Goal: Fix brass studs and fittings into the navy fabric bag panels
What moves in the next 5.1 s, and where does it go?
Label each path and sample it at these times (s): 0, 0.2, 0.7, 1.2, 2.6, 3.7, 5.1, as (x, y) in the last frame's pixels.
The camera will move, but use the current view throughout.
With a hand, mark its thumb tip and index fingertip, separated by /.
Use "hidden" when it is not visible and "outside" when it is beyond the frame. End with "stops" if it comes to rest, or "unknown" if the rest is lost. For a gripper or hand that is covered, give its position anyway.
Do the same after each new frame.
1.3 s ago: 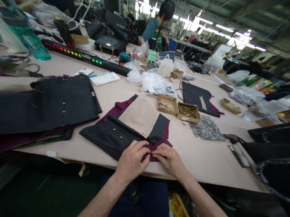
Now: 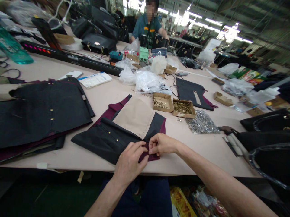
right hand: (149, 155)/(150, 152) (150, 155)/(151, 153) (150, 153)/(151, 153) (151, 153)/(151, 156) (151, 155)/(150, 148) (159, 146)/(155, 146) (155, 97)/(153, 98)

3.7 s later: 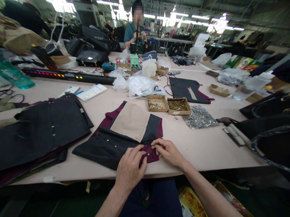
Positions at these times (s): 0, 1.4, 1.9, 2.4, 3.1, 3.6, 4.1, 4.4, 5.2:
small brass stud: hidden hidden hidden (153, 96) (149, 146) (143, 153) (143, 153) hidden hidden
right hand: (155, 146)/(152, 146) (149, 99)/(147, 100) (150, 100)/(149, 100) (153, 95)/(154, 97) (148, 149)/(149, 147) (145, 153)/(143, 154) (145, 154)/(142, 155) (145, 154)/(144, 154) (144, 154)/(144, 151)

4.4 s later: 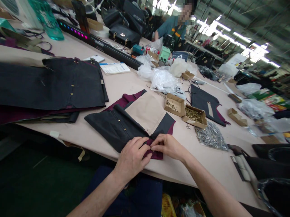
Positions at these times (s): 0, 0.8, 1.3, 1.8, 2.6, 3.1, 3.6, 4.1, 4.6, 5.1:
navy bag panel with beige flap and maroon lining: (134, 125) (134, 125) (134, 124) (135, 124) (139, 133) (145, 135) (139, 146) (134, 135) (138, 126) (135, 126)
left hand: (149, 152)/(150, 150) (150, 153)/(151, 149) (150, 152)/(152, 149) (151, 152)/(154, 148) (136, 181)/(149, 179) (101, 122)/(103, 112) (96, 158)/(94, 149) (121, 186)/(122, 176) (139, 173)/(140, 160) (124, 107)/(112, 95)
right hand: (152, 149)/(151, 148) (153, 149)/(152, 146) (180, 151)/(177, 149) (183, 152)/(180, 150) (195, 159)/(184, 156) unknown

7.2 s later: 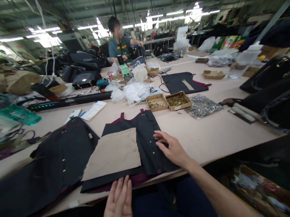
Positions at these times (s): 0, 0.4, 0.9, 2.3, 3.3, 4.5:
navy bag panel with beige flap and maroon lining: (130, 151) (131, 151) (132, 151) (148, 145) (155, 142) (155, 140)
left hand: (127, 191)/(120, 184) (127, 166)/(125, 169) (132, 146)/(130, 142) (158, 141)/(165, 146) (173, 137)/(172, 126) (163, 138)/(162, 137)
right hand: (158, 143)/(154, 132) (157, 157)/(155, 142) (154, 180)/(156, 139) (176, 142)/(170, 134) (188, 139)/(186, 133) (172, 135)/(179, 122)

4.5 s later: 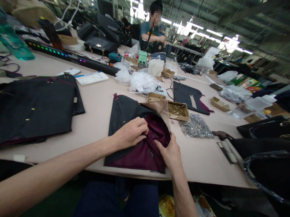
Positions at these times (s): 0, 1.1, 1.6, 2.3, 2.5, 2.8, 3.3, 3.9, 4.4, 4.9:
navy bag panel with beige flap and maroon lining: (137, 136) (116, 134) (114, 136) (119, 137) stops
left hand: (146, 136)/(145, 135) (83, 130)/(85, 117) (138, 157)/(146, 155) (142, 129)/(154, 134) (145, 129)/(154, 134) (147, 129)/(153, 136) (147, 144)/(152, 139) (150, 144)/(150, 141) (151, 143)/(150, 140) (151, 144)/(150, 138)
right hand: (156, 139)/(168, 130) (161, 146)/(162, 136) (161, 144)/(159, 138) (160, 143)/(164, 134) (154, 144)/(155, 138) (154, 146)/(153, 143) (153, 147)/(152, 146) (155, 146)/(153, 150) (156, 148)/(153, 149) (155, 149)/(151, 147)

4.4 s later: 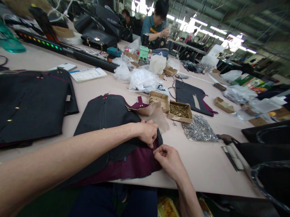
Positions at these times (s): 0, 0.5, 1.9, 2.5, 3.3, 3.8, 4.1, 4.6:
navy bag panel with beige flap and maroon lining: (115, 140) (114, 140) (114, 134) (121, 119) (117, 122) (116, 123) (115, 129) (114, 139)
left hand: (152, 149)/(150, 145) (151, 149)/(150, 143) (150, 145)/(151, 143) (146, 142)/(150, 141) (145, 145)/(150, 141) (145, 146)/(150, 141) (152, 144)/(151, 141) (152, 145)/(151, 141)
right hand: (157, 154)/(154, 156) (156, 155)/(151, 153) (164, 158)/(160, 147) (184, 106)/(180, 105) (162, 105)/(160, 105) (162, 106)/(160, 106) (162, 105)/(161, 105) (164, 136)/(159, 137)

